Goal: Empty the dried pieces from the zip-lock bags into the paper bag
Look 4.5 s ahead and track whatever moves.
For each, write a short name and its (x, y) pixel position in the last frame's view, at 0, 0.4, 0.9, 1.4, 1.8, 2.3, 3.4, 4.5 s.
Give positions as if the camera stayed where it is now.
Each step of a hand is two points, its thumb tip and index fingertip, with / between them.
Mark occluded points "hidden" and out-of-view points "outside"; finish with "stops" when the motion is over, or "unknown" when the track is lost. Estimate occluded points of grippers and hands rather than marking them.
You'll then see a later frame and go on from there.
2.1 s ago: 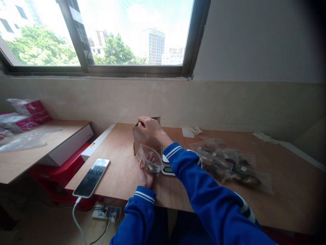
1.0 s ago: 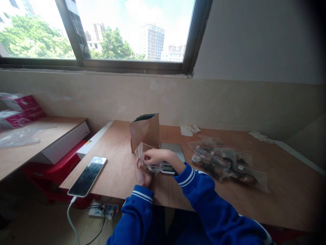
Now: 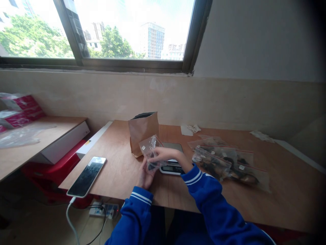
dark dried piece: hidden hidden hidden (150, 151) (150, 152) (155, 144) (149, 112) hidden
left hand: (147, 159)/(151, 153) (145, 159)/(148, 153) (144, 158)/(148, 155) (143, 158)/(147, 153) (145, 160)/(148, 156) (141, 158)/(144, 150) stops
right hand: (150, 164)/(150, 162) (150, 170)/(144, 161) (145, 157)/(142, 156) (145, 154)/(143, 153) (145, 159)/(144, 156) (154, 140)/(153, 138) (145, 109)/(143, 109) unknown

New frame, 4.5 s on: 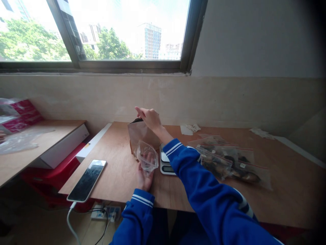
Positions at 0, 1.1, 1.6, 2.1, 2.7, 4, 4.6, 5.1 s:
left hand: (142, 161)/(142, 153) (146, 159)/(151, 154) (149, 160)/(154, 158) (146, 160)/(150, 155) (144, 161)/(147, 156) (148, 160)/(148, 155) (142, 161)/(144, 157) (143, 162)/(146, 156)

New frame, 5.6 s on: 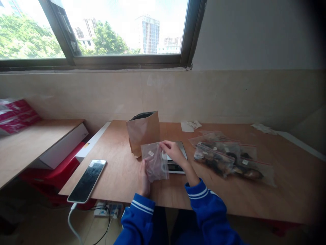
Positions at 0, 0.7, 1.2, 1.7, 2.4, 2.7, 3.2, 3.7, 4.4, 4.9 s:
clear zip-lock bag: (155, 161) (162, 160) (164, 163) (156, 166) (144, 169) (143, 168) (132, 176) stops
clear zip-lock bag: (214, 161) (214, 161) (214, 161) (214, 161) (214, 161) (214, 158) (166, 170) (165, 173) (168, 184) (173, 178)
right hand: (160, 144)/(159, 150) (167, 166)/(167, 169) (169, 170)/(164, 168) (175, 168)/(170, 166) (219, 155)/(220, 151) (218, 165)/(216, 162) (170, 177)/(168, 178) (165, 172)/(171, 180) (165, 175)/(169, 187) (189, 162)/(191, 176)

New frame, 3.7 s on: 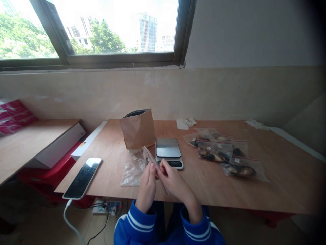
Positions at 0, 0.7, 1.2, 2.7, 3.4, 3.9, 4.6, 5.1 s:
clear zip-lock bag: (154, 168) (157, 179) (162, 172) (141, 164) (142, 161) (145, 163) (142, 163) (142, 164)
handful of brown dried pieces: hidden hidden (164, 168) (144, 160) (147, 163) (146, 161) (148, 156) (146, 146)
left hand: (155, 166)/(160, 170) (156, 169)/(156, 179) (142, 165)/(141, 179) (133, 164)/(133, 154) (133, 156)/(137, 153) (135, 158)/(138, 153) (135, 162)/(140, 157) (135, 163)/(139, 157)
right hand: (156, 168)/(161, 175) (157, 170)/(160, 182) (178, 158)/(180, 171) (140, 168)/(144, 154) (144, 168)/(141, 160) (142, 172)/(140, 157) (144, 160)/(142, 155) (142, 146)/(143, 143)

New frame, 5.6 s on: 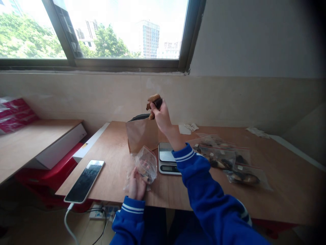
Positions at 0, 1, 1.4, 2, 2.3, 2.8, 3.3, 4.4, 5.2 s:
clear zip-lock bag: (146, 165) (147, 167) (146, 166) (147, 166) (147, 164) (152, 162) (149, 160) stops
handful of brown dried pieces: (154, 104) (142, 116) (145, 116) hidden hidden hidden hidden hidden hidden
small bunch of dark dried pieces: hidden hidden hidden hidden (149, 176) (153, 171) (152, 163) (153, 160) (160, 154)
left hand: (139, 167)/(142, 160) (140, 167)/(143, 160) (139, 167)/(142, 160) (138, 167)/(142, 160) (146, 178)/(141, 159) (149, 171)/(145, 160) (146, 170)/(143, 167) (143, 169)/(140, 166) (143, 169)/(141, 165)
right hand: (151, 103)/(151, 101) (140, 119)/(140, 119) (138, 121)/(145, 124) (149, 139)/(146, 145) (150, 165)/(147, 168) (150, 166)/(149, 165) (148, 171)/(147, 166) (148, 165)/(148, 160) (153, 154)/(153, 155)

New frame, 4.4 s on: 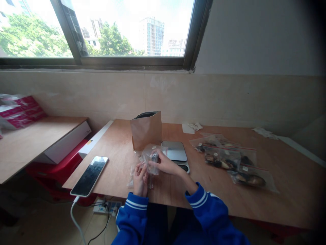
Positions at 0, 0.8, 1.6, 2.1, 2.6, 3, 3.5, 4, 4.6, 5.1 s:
clear zip-lock bag: (151, 159) (151, 159) (152, 161) (153, 163) (154, 163) (154, 162) (154, 163) (154, 163) (153, 162) (166, 175)
small bunch of dark dried pieces: (155, 157) (163, 152) (159, 100) (149, 108) (146, 114) (145, 114) hidden hidden hidden hidden
left hand: (146, 166)/(143, 163) (145, 166)/(143, 162) (145, 166)/(143, 163) (146, 166)/(146, 162) (146, 166)/(145, 162) (146, 166)/(145, 163) (145, 167)/(144, 163) (145, 167)/(144, 162) (146, 169)/(143, 166) (150, 187)/(152, 173)
right hand: (150, 162)/(151, 157) (155, 152)/(156, 153) (156, 99)/(158, 98) (145, 108)/(146, 108) (141, 116)/(146, 116) (141, 113)/(148, 115) (140, 112)/(146, 115) (145, 114)/(142, 113) (165, 149)/(167, 147) (184, 154)/(177, 159)

